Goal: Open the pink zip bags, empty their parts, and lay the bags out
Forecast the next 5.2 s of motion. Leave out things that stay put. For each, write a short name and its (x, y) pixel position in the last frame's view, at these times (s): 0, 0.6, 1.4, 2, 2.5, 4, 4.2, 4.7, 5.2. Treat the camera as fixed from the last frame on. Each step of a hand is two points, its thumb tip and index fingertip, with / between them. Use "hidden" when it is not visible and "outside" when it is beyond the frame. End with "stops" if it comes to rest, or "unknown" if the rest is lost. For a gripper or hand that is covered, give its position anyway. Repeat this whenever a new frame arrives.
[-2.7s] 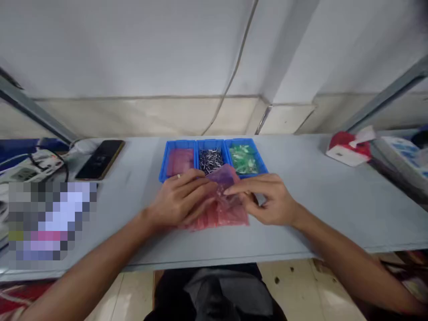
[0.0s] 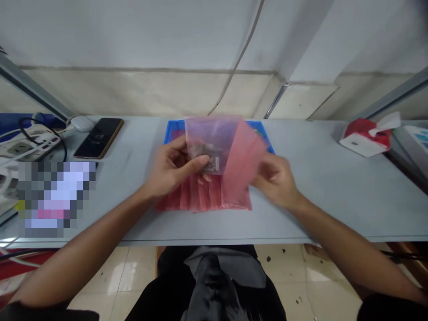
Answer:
pink zip bag with parts: (221, 155) (175, 129) (185, 139) (184, 136) (184, 136) (184, 136) hidden hidden hidden
pink zip bag with parts: (237, 202) (237, 202) (237, 202) (237, 202) (237, 202) (218, 158) (221, 164) (219, 156) (219, 148)
left hand: (206, 159)/(206, 152) (172, 128)/(156, 99) (193, 147)/(199, 137) (202, 163)/(208, 149) (202, 164)/(209, 153) (204, 164)/(205, 150) (181, 162)/(187, 156) (180, 152)/(187, 142) (203, 149)/(206, 146)
right hand: (245, 170)/(236, 167) (238, 171)/(231, 158) (214, 223)/(194, 200) (199, 233)/(173, 207) (239, 161)/(231, 157) (266, 152)/(272, 141) (263, 162)/(265, 154) (265, 159)/(271, 153) (254, 159)/(235, 159)

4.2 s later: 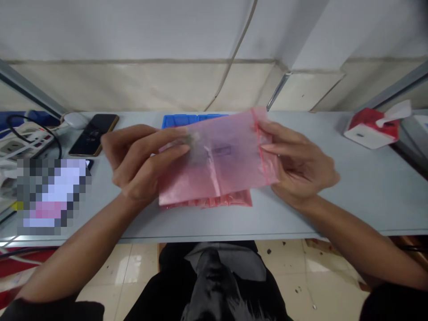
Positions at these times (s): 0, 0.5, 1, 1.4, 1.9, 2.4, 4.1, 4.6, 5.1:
pink zip bag with parts: (217, 158) (215, 150) (215, 141) (185, 123) (181, 135) (183, 136) hidden hidden hidden
pink zip bag with parts: (236, 198) (236, 198) (236, 198) (236, 198) (236, 198) (232, 187) (210, 146) (206, 140) (213, 138)
left hand: (174, 157)/(181, 151) (171, 146)/(179, 134) (198, 143)/(202, 140) (185, 132)/(180, 117) (183, 145)/(190, 137) (189, 149)/(192, 147) (174, 165)/(169, 164) (192, 139)/(177, 122) (201, 144)/(194, 118)
right hand: (262, 155)/(264, 147) (265, 152)/(271, 145) (252, 152)/(233, 153) (242, 159)/(232, 144) (241, 165)/(227, 163) (225, 193)/(208, 171) (254, 157)/(256, 158) (248, 169)/(235, 167) (242, 162)/(233, 149)

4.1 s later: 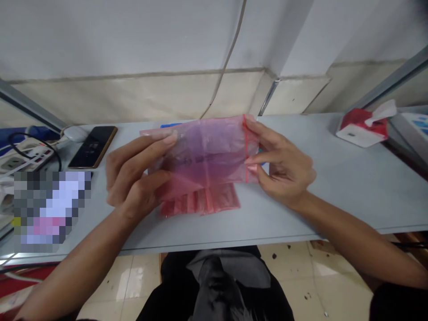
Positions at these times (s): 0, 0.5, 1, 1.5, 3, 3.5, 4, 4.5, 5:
pink zip bag with parts: (204, 157) (200, 153) (207, 150) (172, 139) (177, 140) (177, 140) (177, 140) (177, 140) hidden
pink zip bag with parts: (223, 197) (223, 197) (223, 197) (223, 197) (225, 152) (210, 163) (212, 161) (210, 152) (171, 137)
left hand: (172, 175)/(167, 173) (187, 150)/(173, 135) (196, 154)/(189, 130) (163, 138)/(159, 114) (201, 189)/(206, 149) (181, 157)/(182, 158) (179, 159)/(179, 151) (194, 152)/(194, 160) (160, 132)/(147, 109)
right hand: (247, 165)/(248, 167) (242, 177)/(229, 176) (237, 170)/(227, 158) (235, 183)/(220, 183) (260, 161)/(253, 139) (251, 162)/(258, 159) (254, 158)/(259, 156) (238, 166)/(226, 163) (216, 209)/(203, 198)

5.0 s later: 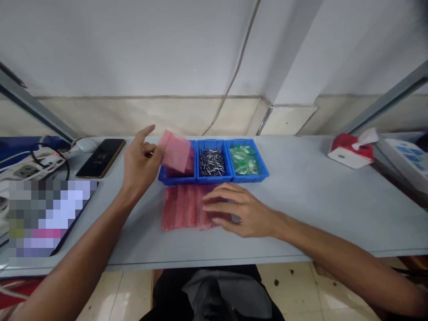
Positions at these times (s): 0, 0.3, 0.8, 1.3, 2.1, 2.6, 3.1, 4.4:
pink zip bag with parts: (176, 152) (180, 160) (183, 159) (178, 153) (178, 153) hidden hidden hidden
pink zip bag with parts: (211, 208) (211, 205) (216, 203) (217, 173) (216, 172) (203, 173) (206, 148) (182, 158)
pink zip bag with parts: hidden hidden hidden (208, 216) (208, 216) (208, 216) (208, 216) (202, 202)
left hand: (166, 147)/(156, 126) (178, 158)/(182, 148) (186, 168)/(190, 164) (200, 200)/(203, 152) (191, 174)/(189, 165) (166, 179)/(164, 183) (190, 163)/(181, 153) (187, 165)/(192, 160)
right hand: (216, 221)/(204, 210) (214, 222)/(201, 205) (231, 199)/(217, 200) (248, 179)/(241, 158) (244, 173)/(247, 168) (248, 176)/(249, 166) unknown

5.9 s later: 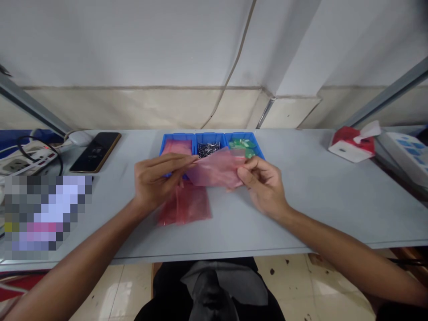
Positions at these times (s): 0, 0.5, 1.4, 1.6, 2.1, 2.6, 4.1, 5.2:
pink zip bag with parts: (214, 169) (202, 183) (217, 153) (213, 156) (219, 149) (201, 164) (178, 152) (172, 153)
pink zip bag with parts: (194, 204) (194, 204) (194, 204) (194, 204) (194, 204) (194, 204) (202, 200) (210, 174)
left hand: (191, 168)/(199, 162) (183, 172)/(166, 185) (191, 166)/(187, 163) (185, 162)/(186, 159) (177, 160)/(166, 162) (174, 156)/(165, 160) (184, 159)/(190, 154) (205, 197)/(209, 148)
right hand: (240, 174)/(242, 176) (230, 196)/(213, 176) (239, 169)/(240, 157) (243, 163)/(245, 159) (251, 168)/(248, 164) (234, 179)/(230, 174) (218, 221)/(196, 213) (239, 188)/(229, 167)

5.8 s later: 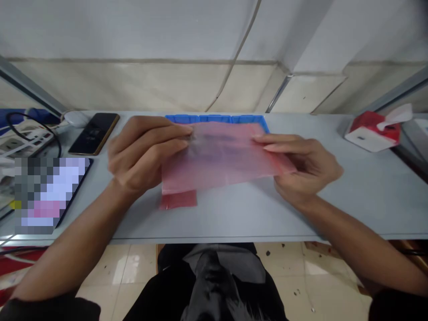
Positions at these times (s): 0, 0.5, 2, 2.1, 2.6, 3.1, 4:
pink zip bag with parts: (221, 158) (222, 138) (179, 128) (179, 130) (184, 136) (188, 137) hidden
pink zip bag with parts: (179, 199) (179, 199) (179, 199) (179, 199) (180, 192) (193, 193) (211, 191)
right hand: (262, 155)/(273, 146) (264, 163)/(263, 170) (210, 227)/(190, 205) (208, 238)/(184, 211) (210, 228)/(190, 209) (210, 215)/(192, 202) (226, 189)/(205, 176)

